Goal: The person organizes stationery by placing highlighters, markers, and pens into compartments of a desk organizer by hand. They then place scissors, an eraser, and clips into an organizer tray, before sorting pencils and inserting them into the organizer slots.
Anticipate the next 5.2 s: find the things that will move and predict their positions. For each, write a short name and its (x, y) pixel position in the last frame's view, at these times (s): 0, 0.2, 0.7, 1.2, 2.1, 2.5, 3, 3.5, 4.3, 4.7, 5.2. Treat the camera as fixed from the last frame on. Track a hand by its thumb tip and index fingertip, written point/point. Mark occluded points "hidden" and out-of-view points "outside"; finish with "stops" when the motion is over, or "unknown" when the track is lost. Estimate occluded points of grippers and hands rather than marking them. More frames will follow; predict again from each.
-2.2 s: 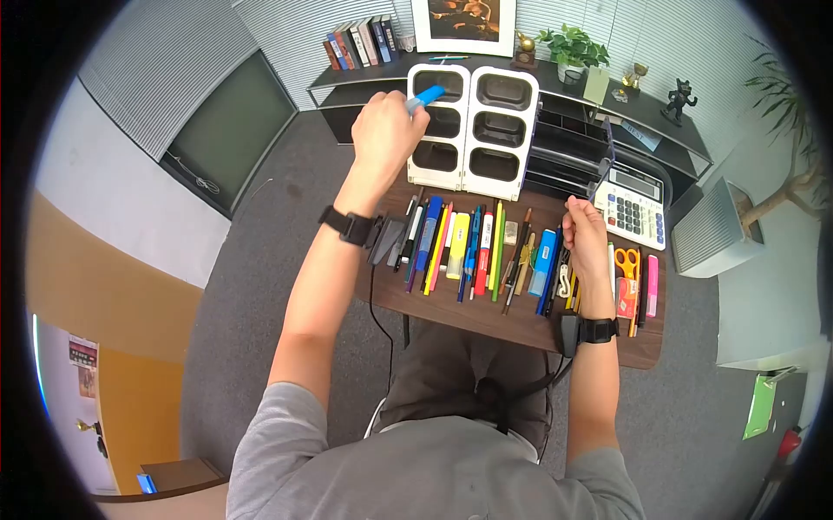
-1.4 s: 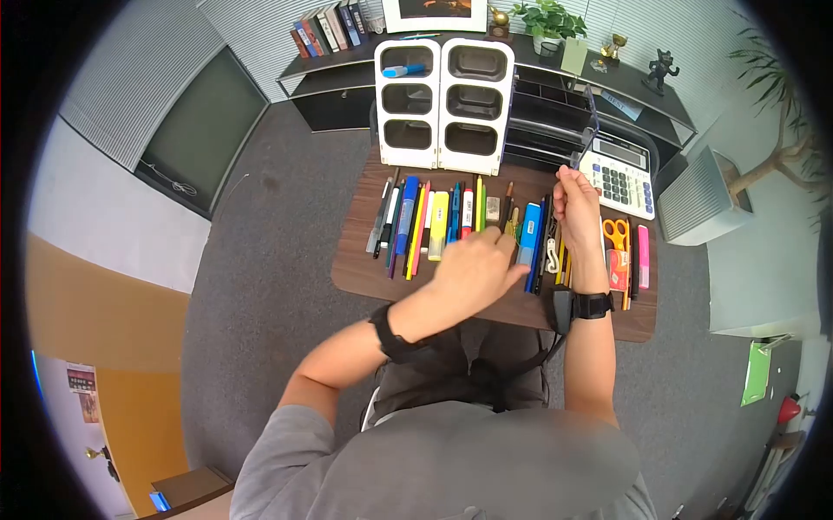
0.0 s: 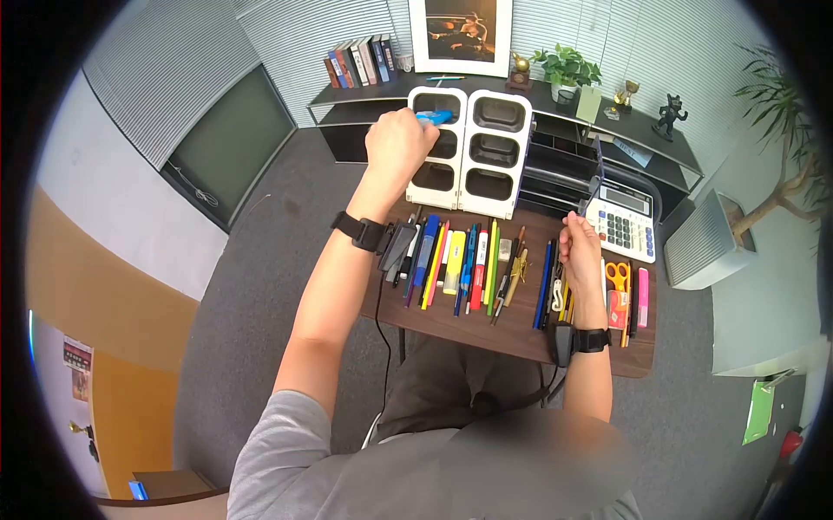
pink highlighter: (643, 298) (643, 298) (643, 298) (642, 297) (585, 267) (494, 272) (390, 131) (434, 108) (436, 109) (425, 108) (425, 108)
left hand: (428, 126)/(409, 131) (441, 121)/(419, 111) (477, 187)/(462, 179) (461, 316)/(456, 312) (504, 325)/(498, 300) (472, 306)/(480, 290) (377, 145)/(373, 122) (423, 117)/(423, 97) (433, 110)/(426, 95) (448, 215)/(446, 206) (445, 284)/(444, 280)
right hand: (571, 212)/(565, 223) (570, 213)/(563, 223) (577, 208)/(569, 216) (641, 273)/(650, 276) (596, 254)/(603, 237) (505, 251)/(507, 245) (565, 218)/(558, 228) (563, 222)/(554, 233) (560, 224)/(551, 233) (637, 221)/(621, 218) (555, 268)/(559, 265)

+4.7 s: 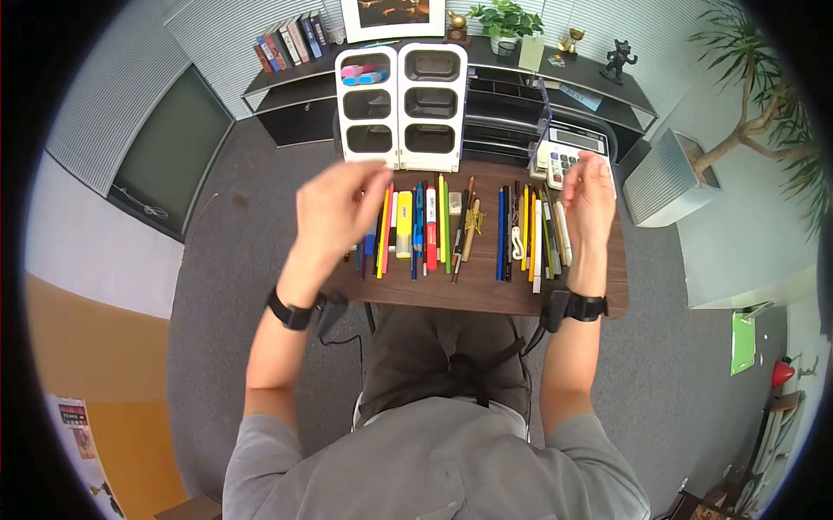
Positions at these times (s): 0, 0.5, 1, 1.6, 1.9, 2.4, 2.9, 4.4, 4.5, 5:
yellow highlighter: (404, 224) (404, 224) (404, 224) (402, 221) (399, 219) (344, 88) (366, 68) (373, 67) (371, 67) (365, 68)
left hand: (384, 173)/(380, 165) (395, 249)/(393, 244) (393, 248)/(389, 244) (413, 253)/(391, 256) (403, 247)/(383, 254) (336, 111)/(315, 118) (371, 64)/(340, 77) (373, 79)/(357, 62) (372, 79)/(354, 59) (353, 106)/(316, 88)
right hand: (593, 157)/(575, 155) (510, 215)/(514, 211) (453, 233)/(465, 212) (486, 188)/(492, 186) (525, 171)/(514, 178) (532, 173)/(517, 186) unknown

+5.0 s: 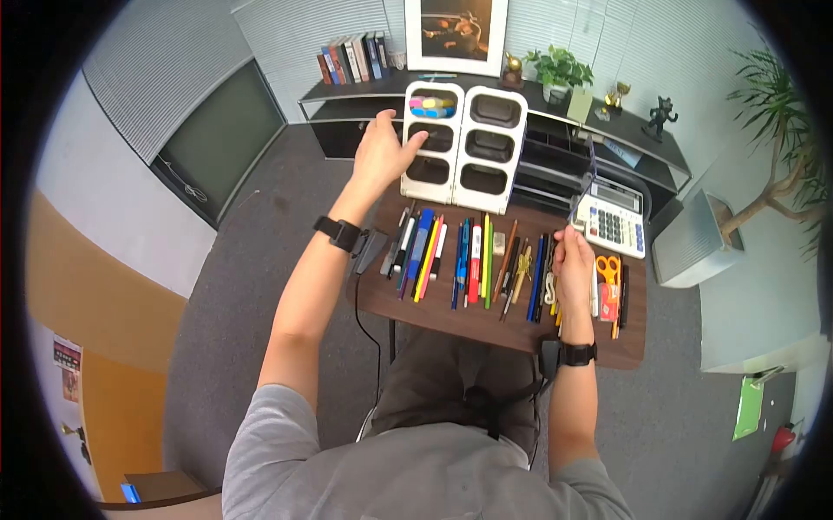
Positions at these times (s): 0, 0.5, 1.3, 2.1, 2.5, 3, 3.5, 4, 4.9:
dark blue marker: (419, 243) (419, 243) (419, 243) (426, 224) (425, 212) (428, 160) (418, 146) stops
left hand: (421, 136)/(388, 112) (397, 243)/(389, 238) (404, 249)/(396, 246) (429, 236)/(412, 237) (427, 223)/(410, 226) (432, 168)/(436, 156) (412, 166)/(404, 154) (417, 147)/(402, 130) (479, 290)/(460, 289)
right hand: (570, 226)/(555, 237) (592, 225)/(572, 227) (569, 286)/(569, 290) (632, 293)/(639, 289) (638, 288)/(643, 289) (588, 296)/(588, 294) (551, 301)/(554, 302) stops

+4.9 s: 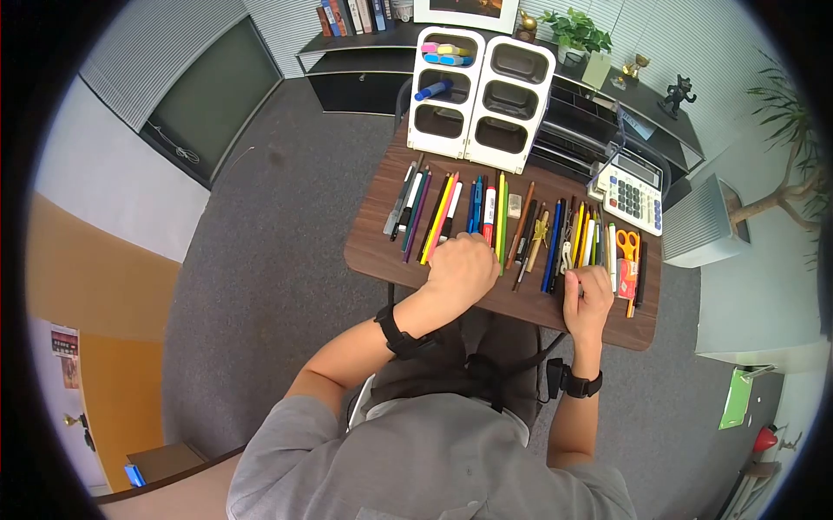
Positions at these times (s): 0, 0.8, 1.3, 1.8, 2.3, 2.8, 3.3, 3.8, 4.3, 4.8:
red marker: (488, 216) (436, 130) (438, 94) stops
white marker with blue end: (587, 243) (587, 243) (587, 243) (587, 243) (606, 248) (595, 249) (566, 237) (444, 105) (450, 96) (455, 101)
black marker: (642, 274) (642, 274) (642, 274) (642, 274) (642, 274) (642, 274) (642, 274) (644, 269) (653, 260) (528, 243)
left hand: (493, 256)/(472, 253) (432, 142)/(416, 139) (443, 106)/(413, 84) (448, 219)/(436, 216) (485, 264)/(480, 263) (525, 297)/(520, 274) (526, 281)/(537, 254) (438, 123)/(431, 110) (459, 123)/(432, 88) (512, 235)/(516, 217)
right hand: (568, 272)/(572, 277) (568, 272)/(572, 279) (568, 273)/(572, 278) (574, 271)/(577, 268) (590, 278)/(597, 283) (574, 279)/(576, 290) (554, 275)/(552, 280) (644, 288)/(653, 293) (652, 275)/(659, 277) (519, 277)/(537, 254)

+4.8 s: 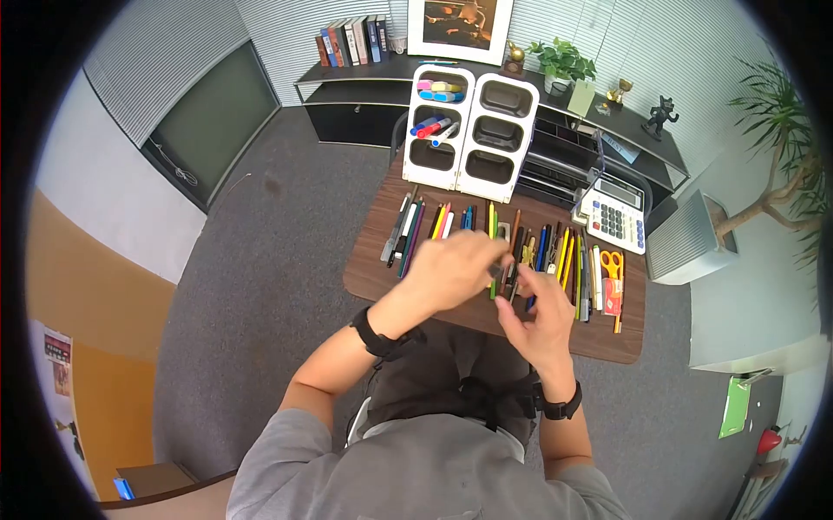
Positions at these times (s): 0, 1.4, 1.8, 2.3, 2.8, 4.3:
black marker: (514, 264) (447, 126) (446, 128) (446, 128) (446, 128) hidden
white pen: (596, 278) (596, 278) (596, 278) (596, 278) (596, 272) (436, 127)
left hand: (499, 258)/(503, 241) (451, 150)/(435, 127) (441, 158)/(436, 139) (481, 292)/(477, 286) (494, 306)/(489, 299) (429, 146)/(425, 132)
right hand: (508, 296)/(523, 274) (557, 295)/(563, 298) (565, 295)/(570, 297) (599, 269)/(608, 276) (595, 262)/(602, 276) (569, 285)/(574, 294)

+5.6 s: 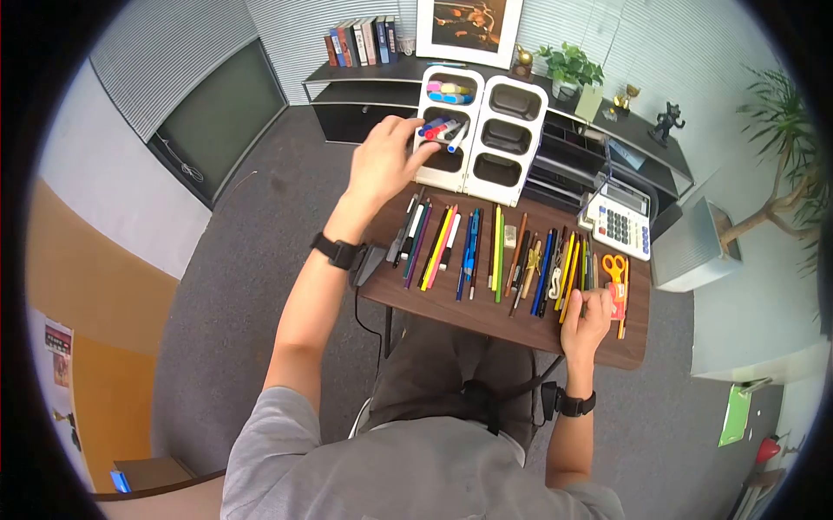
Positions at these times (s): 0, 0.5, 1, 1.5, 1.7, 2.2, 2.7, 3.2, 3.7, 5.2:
orange-handled scissors: (614, 270) (614, 270) (614, 270) (614, 270) (614, 270) (614, 270) (612, 269) (655, 216) (603, 137) (595, 145)
left hand: (434, 147)/(420, 124) (448, 254)/(446, 249) (452, 260)/(449, 257) stops
right hand: (575, 291)/(580, 298) (580, 291)/(583, 292) (579, 289)/(585, 293) (586, 290)/(588, 297) (585, 290)/(588, 297) (586, 289)/(590, 294) (612, 261)/(620, 263) (660, 209)/(660, 210) (612, 124)/(616, 130) (585, 315)/(595, 315)

